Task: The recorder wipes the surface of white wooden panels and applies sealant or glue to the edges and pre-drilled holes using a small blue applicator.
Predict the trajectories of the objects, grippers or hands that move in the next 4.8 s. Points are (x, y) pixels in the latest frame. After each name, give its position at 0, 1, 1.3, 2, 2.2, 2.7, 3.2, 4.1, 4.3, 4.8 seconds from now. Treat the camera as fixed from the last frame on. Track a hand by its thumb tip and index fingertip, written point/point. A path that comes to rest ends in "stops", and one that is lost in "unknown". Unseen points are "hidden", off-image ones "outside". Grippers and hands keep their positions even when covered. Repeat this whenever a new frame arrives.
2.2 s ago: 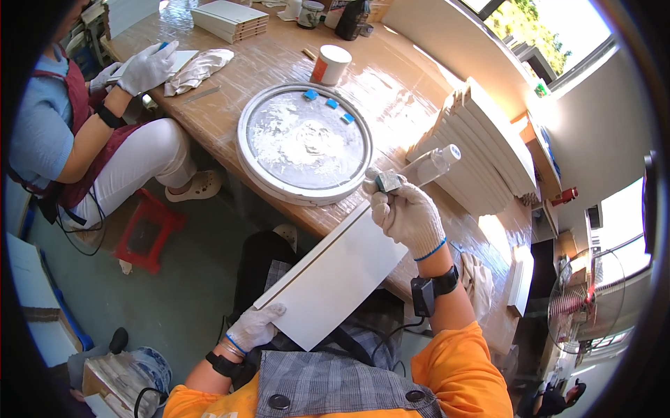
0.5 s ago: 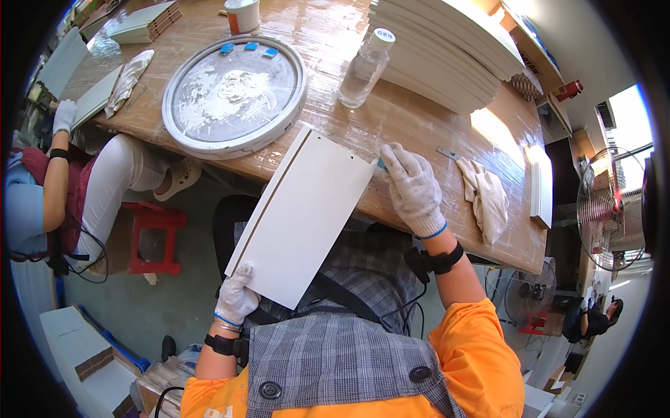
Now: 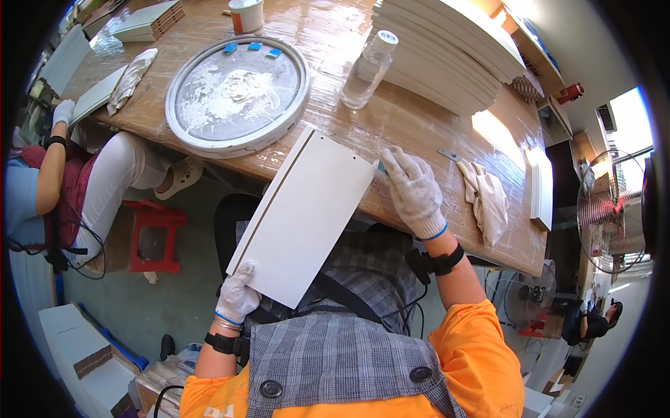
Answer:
white grooved wooden panel: (304, 214) (304, 215) (303, 221) (300, 226) (302, 226) (301, 229) (299, 232) (294, 226) (278, 260) (285, 246)
blue applicator block: (382, 166) (382, 170) (383, 168) (345, 133) (327, 121) (320, 122) (327, 120) (237, 192) (210, 217) (263, 111)
right hand: (388, 179)/(384, 154) (391, 180)/(385, 154) (395, 176)/(388, 151) (360, 138)/(346, 111) (339, 119)/(325, 102) (335, 120)/(314, 106) (340, 117)/(319, 100) (255, 277)/(204, 275) (240, 208)/(198, 199) (266, 146)/(258, 112)

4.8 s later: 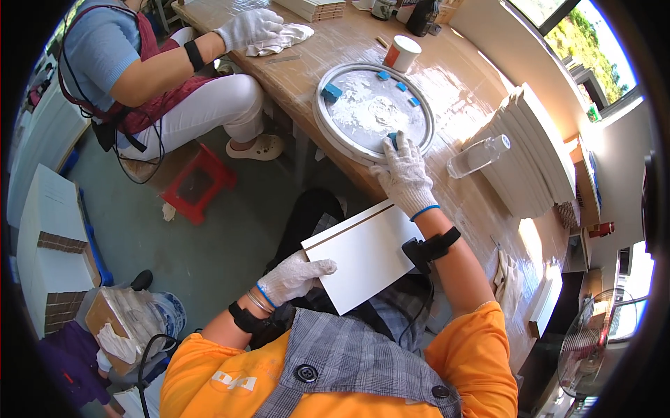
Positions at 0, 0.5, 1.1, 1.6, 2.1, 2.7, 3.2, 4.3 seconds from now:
white grooved wooden panel: (368, 251) (387, 242) (526, 285) (560, 304) (550, 297) stops
white grooved wooden panel: (551, 136) (551, 136) (551, 136) (551, 136) (551, 136) (551, 136) (551, 136) (489, 247)
left hand: (334, 267)/(344, 247) (316, 244)/(330, 232) (488, 304)/(483, 302) (451, 238)/(466, 221) (444, 238)/(450, 225) (445, 238)/(451, 226) (452, 242)/(455, 230) (439, 202)/(444, 202)
right hand: (380, 166)/(387, 138) (476, 261)/(461, 267) (468, 319)/(486, 309) (552, 328)/(553, 324) (546, 323)/(546, 318) (540, 315)/(541, 327) (544, 284)/(560, 284) (510, 290)/(524, 271)

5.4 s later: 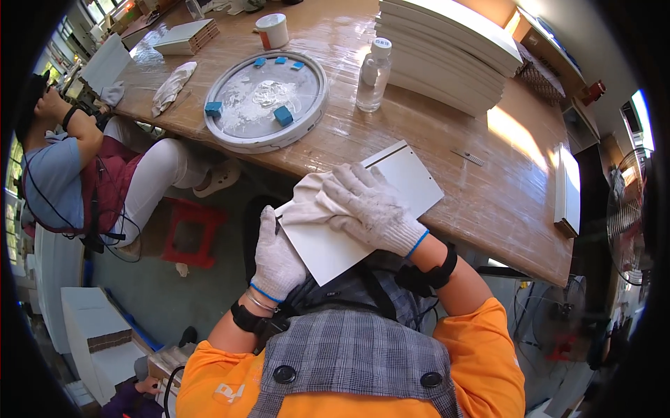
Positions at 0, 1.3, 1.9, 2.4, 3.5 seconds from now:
white grooved wooden panel: (361, 212) (368, 213) (358, 223) (350, 224) (352, 228)
white wiping cloth: (314, 201) (507, 189) stops
thin metal blade: (468, 158) (459, 146) (402, 142) (392, 150) (393, 149)
left hand: (272, 206)/(312, 197) (301, 234)/(318, 224) (314, 247)/(327, 238) stops
right hand: (338, 221)/(331, 181) (466, 153)/(464, 149) (406, 160)/(406, 144) (399, 166)/(395, 146) (398, 168)/(395, 150)

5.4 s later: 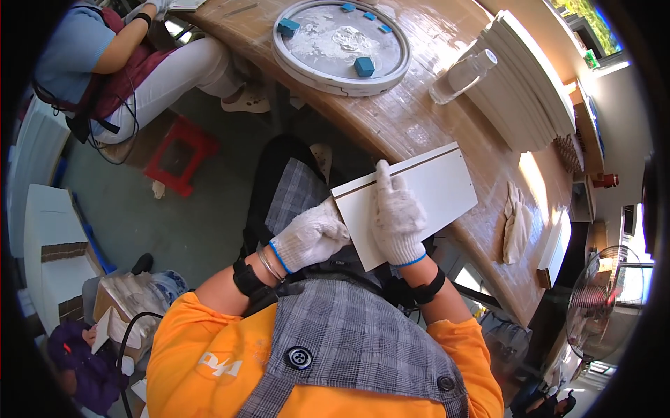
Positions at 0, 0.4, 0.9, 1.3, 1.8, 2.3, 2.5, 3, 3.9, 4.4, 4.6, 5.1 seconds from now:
white grooved wooden panel: (410, 203) (410, 204) (403, 199) (404, 194) (417, 187) (417, 199) (412, 199) (395, 193) (407, 197) (399, 197) (402, 192) (370, 180)
thin metal blade: hidden hidden (366, 177) (352, 214) (516, 203) (422, 199) (392, 182) (457, 165) (378, 213) (496, 192) hidden hidden
left hand: (340, 230)/(360, 195) (332, 228)/(358, 196) (301, 173)/(354, 182) (299, 169)/(345, 180) (360, 212)/(363, 184) (342, 221)/(369, 211) (329, 216)/(354, 210) (344, 219)/(338, 189) (336, 229)/(349, 208) (346, 200)/(354, 199) (347, 196)/(354, 194) (329, 208)/(336, 196)
right hand: (365, 205)/(364, 170) (366, 210)/(358, 185) (389, 204)/(381, 182) (377, 236)/(371, 218) (510, 214)/(515, 210) (431, 226)/(434, 210) (406, 206)/(406, 190) (458, 178)/(463, 167) (395, 233)/(393, 214) (498, 200)/(507, 194) (488, 192)/(502, 182) (380, 98)/(389, 88)

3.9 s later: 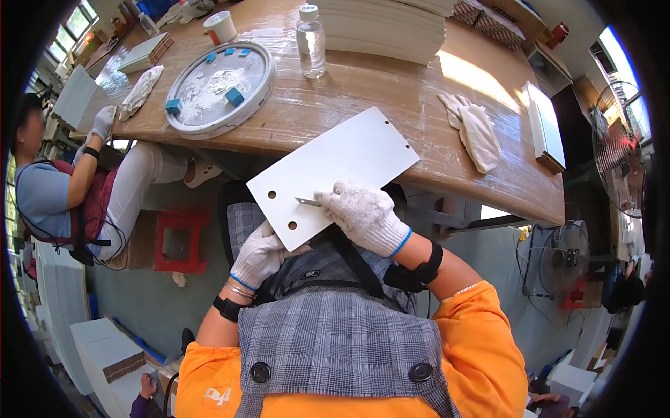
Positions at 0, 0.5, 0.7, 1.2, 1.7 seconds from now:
white grooved wooden panel: (335, 172) (332, 177) (330, 171) (298, 178) (299, 182)
thin metal blade: (308, 202) (433, 112) hidden hidden hidden
left hand: (283, 235)/(291, 211) (281, 206)/(295, 201) (281, 203)/(291, 197) (276, 221)/(282, 207) (277, 220)/(287, 206)
right hand: (334, 210)/(323, 195) (439, 119)/(445, 106) (413, 117)/(420, 99) (258, 111)/(264, 97) (250, 99)/(258, 90)

